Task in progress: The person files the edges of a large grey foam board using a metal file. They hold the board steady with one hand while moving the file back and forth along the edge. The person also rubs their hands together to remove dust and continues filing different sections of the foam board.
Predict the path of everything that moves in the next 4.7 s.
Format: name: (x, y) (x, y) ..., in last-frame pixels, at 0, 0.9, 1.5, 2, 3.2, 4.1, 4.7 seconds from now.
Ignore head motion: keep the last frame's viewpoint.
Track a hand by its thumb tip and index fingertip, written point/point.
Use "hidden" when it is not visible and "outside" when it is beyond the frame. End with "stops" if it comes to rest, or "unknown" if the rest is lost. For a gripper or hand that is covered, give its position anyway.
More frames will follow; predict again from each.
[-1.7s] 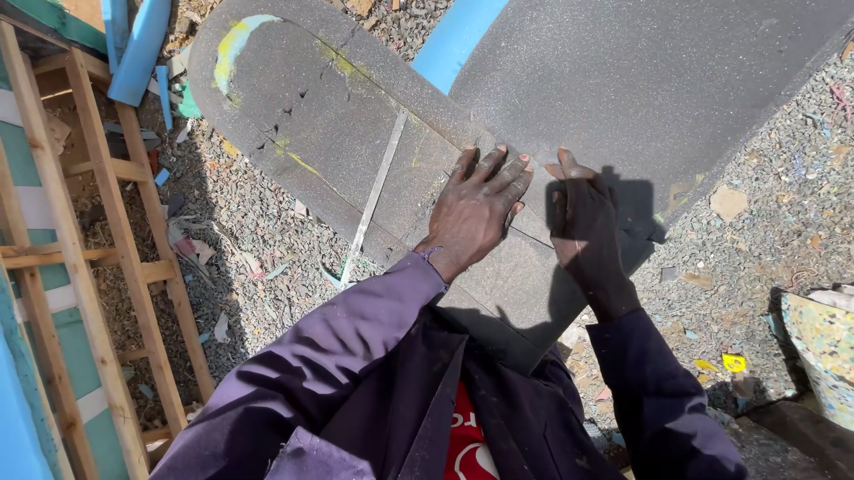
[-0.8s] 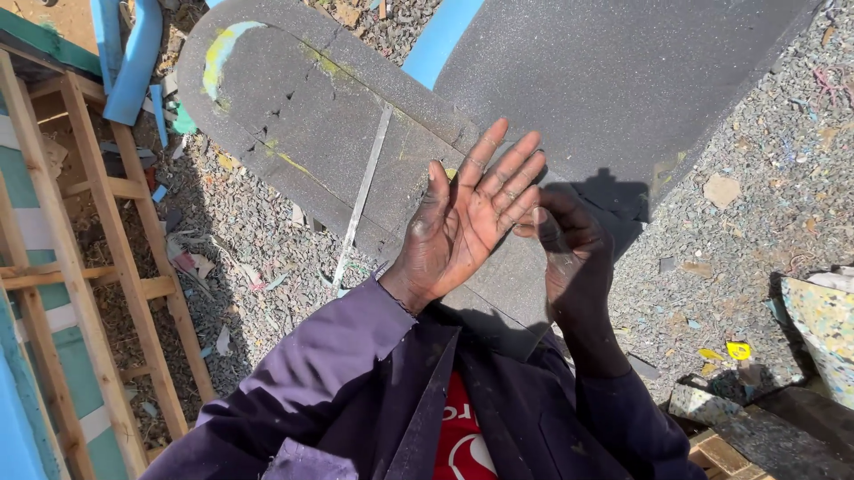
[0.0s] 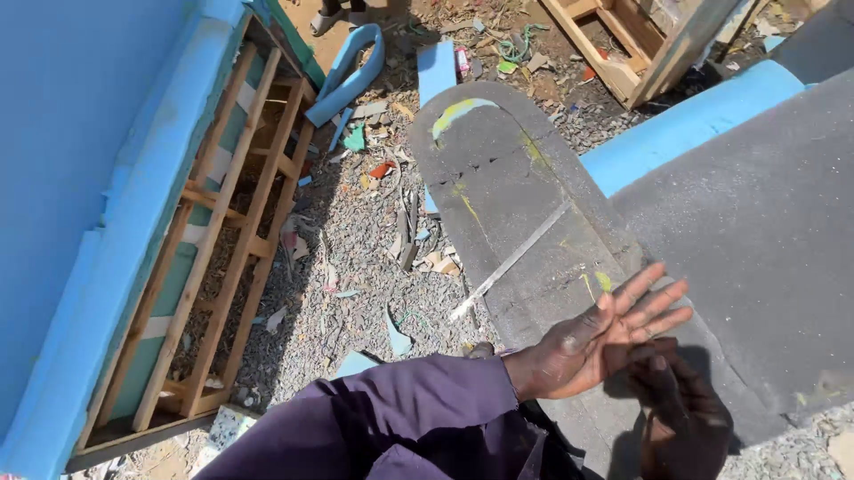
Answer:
long thin metal file blade: (511, 260) (511, 260) (520, 262) (567, 282) (506, 323) (386, 256) (317, 151)
left hand: (605, 298)/(662, 265) (600, 348)/(656, 318) (489, 293)/(471, 280) (511, 338)/(496, 345) (490, 396)/(510, 404) (366, 307)/(392, 311) (318, 174)/(326, 186)
right hand: (660, 368)/(659, 350) (640, 390)/(628, 391) (664, 414)/(634, 422) (563, 402)/(562, 391) (530, 428)/(525, 419) (417, 344)/(422, 313) (363, 199)/(356, 208)

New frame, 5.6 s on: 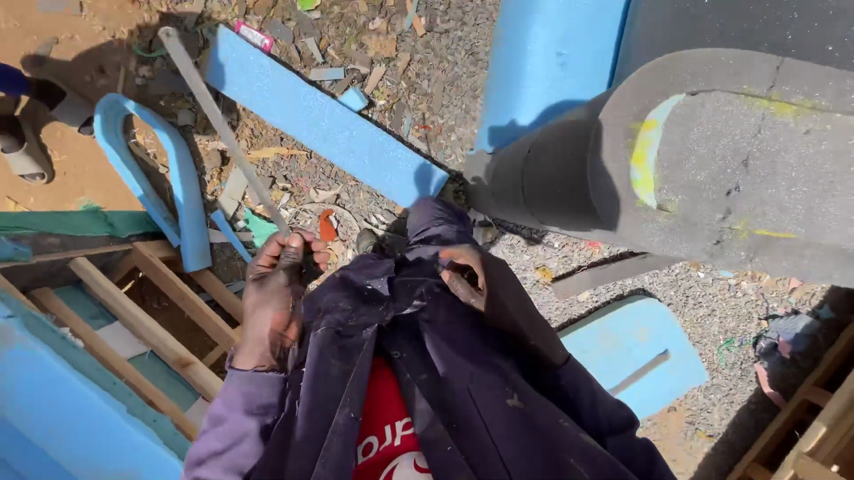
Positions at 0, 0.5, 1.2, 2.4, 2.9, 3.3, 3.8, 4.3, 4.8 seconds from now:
long thin metal file blade: (231, 144) (255, 78) (233, 107) (509, 60) (391, 85) (383, 139) (416, 132) (427, 170) (394, 160)
left hand: (298, 235)/(312, 241) (297, 179)/(311, 181) (283, 196)/(296, 196) (447, 146)/(459, 150) (378, 172)/(400, 177) (361, 189)/(399, 177) (393, 247)/(395, 206) (394, 254)/(410, 224) (374, 246)/(390, 232)
right hand: (442, 265)/(441, 245) (448, 216)/(457, 237) (482, 149)/(486, 182) (590, 217)/(582, 231) (585, 212)/(581, 225) (414, 186)/(420, 180) (409, 204)/(414, 200) (417, 221)/(421, 218) (408, 219)/(415, 218)

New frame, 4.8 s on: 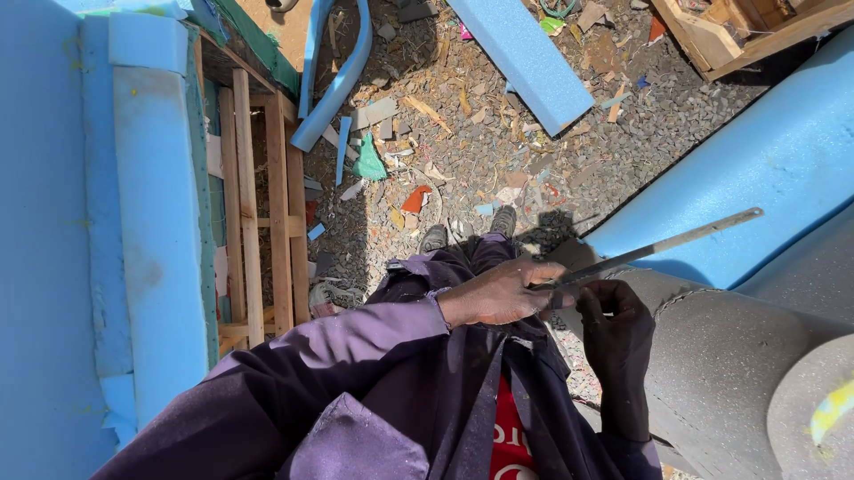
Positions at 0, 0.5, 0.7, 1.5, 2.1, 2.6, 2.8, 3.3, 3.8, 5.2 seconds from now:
long thin metal file blade: (647, 249) (554, 189) (491, 188) (401, 215) (298, 243) (290, 255) (294, 255) (304, 242) (288, 244) (156, 302)
left hand: (575, 296)/(571, 288) (501, 260)/(509, 243) (480, 267)/(486, 274) (389, 299)/(396, 280) (307, 325)/(313, 312) (303, 338)/(307, 324) (306, 338)/(313, 319) (312, 330)/(324, 308) (296, 332)/(309, 310) (214, 362)/(232, 344)
right hand: (585, 287)/(586, 289) (532, 262)/(524, 267) (502, 270)/(490, 259) (406, 283)/(404, 276) (333, 307)/(336, 302) (341, 304)/(350, 292) (338, 306)/(349, 294) (329, 307)/(334, 300) (330, 303)/(333, 299) (230, 347)/(241, 330)

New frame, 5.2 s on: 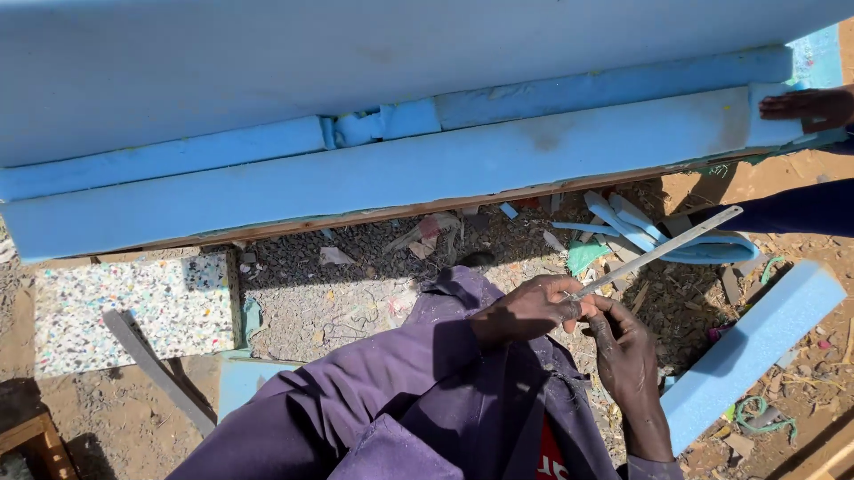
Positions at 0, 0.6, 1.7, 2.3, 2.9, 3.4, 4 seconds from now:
long thin metal file blade: (653, 255) (624, 234) (577, 210) (579, 211) (589, 275) (604, 450) outside
left hand: (589, 310)/(591, 310) (563, 285)/(560, 274) (510, 252)/(513, 265) (507, 247)/(511, 261) (508, 299)/(513, 306) (530, 435)/(526, 432) outside
right hand: (590, 311)/(584, 299) (566, 287)/(568, 283) (532, 264)/(523, 275) (534, 263)/(523, 275) (525, 301)/(511, 312) (526, 423)/(527, 415) outside

